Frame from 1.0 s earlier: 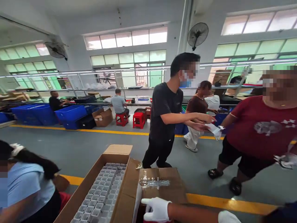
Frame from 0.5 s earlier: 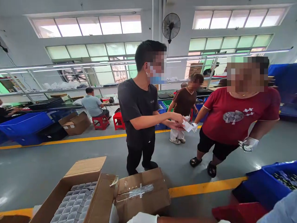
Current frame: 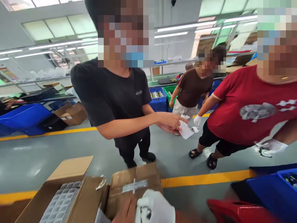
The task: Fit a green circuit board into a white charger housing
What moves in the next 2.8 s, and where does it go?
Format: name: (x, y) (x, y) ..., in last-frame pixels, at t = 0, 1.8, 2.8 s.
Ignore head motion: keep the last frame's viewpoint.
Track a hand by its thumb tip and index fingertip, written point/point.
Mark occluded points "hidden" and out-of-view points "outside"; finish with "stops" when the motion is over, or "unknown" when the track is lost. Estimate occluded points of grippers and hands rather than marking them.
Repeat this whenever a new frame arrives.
green circuit board with white plug cap: hidden outside (185, 174)
white charger housing: hidden outside (177, 179)
left hand: (167, 157)/(167, 149) outside (182, 168)/(179, 170)
right hand: (133, 211)/(137, 208) outside (187, 172)/(190, 178)

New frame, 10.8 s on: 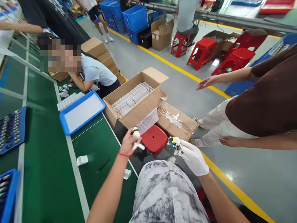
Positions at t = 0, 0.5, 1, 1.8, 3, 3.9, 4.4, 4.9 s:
green circuit board with white plug cap: (174, 143) (189, 131) (205, 130) (237, 135) (157, 150) (83, 128) (143, 158) (113, 154)
white charger housing: (127, 174) (127, 174) (127, 174) (127, 174) (127, 174) (127, 174) (127, 174) (121, 175)
green circuit board with white plug cap: (136, 134) (174, 121) (190, 119) outside hidden hidden hidden hidden
left hand: (138, 135)/(134, 129) (176, 117)/(173, 115) (191, 117)/(189, 116) unknown
right hand: (178, 146)/(171, 139) (195, 132)/(188, 126) (211, 132)/(202, 126) (245, 139)/(233, 132) unknown

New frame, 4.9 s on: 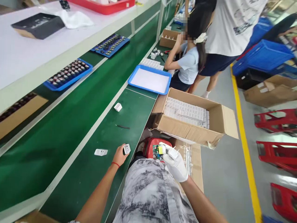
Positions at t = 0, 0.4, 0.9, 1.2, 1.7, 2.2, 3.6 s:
green circuit board with white plug cap: (159, 151) (164, 140) (196, 148) (199, 152) (201, 154) (203, 159) (198, 158)
white charger housing: (127, 149) (149, 135) (176, 145) (177, 147) (177, 144) (183, 151) (183, 153)
left hand: (128, 152)/(127, 144) (151, 138)/(149, 127) (175, 149)/(177, 134) (185, 155)/(178, 137) (188, 154)/(186, 134) (183, 154)/(194, 140) (186, 152)/(193, 145)
right hand: (162, 153)/(159, 143) (166, 147)/(167, 137) (202, 150)/(194, 145) (207, 155)/(207, 141) (212, 162)/(205, 145) (202, 168)/(215, 155) (196, 168)/(208, 151)

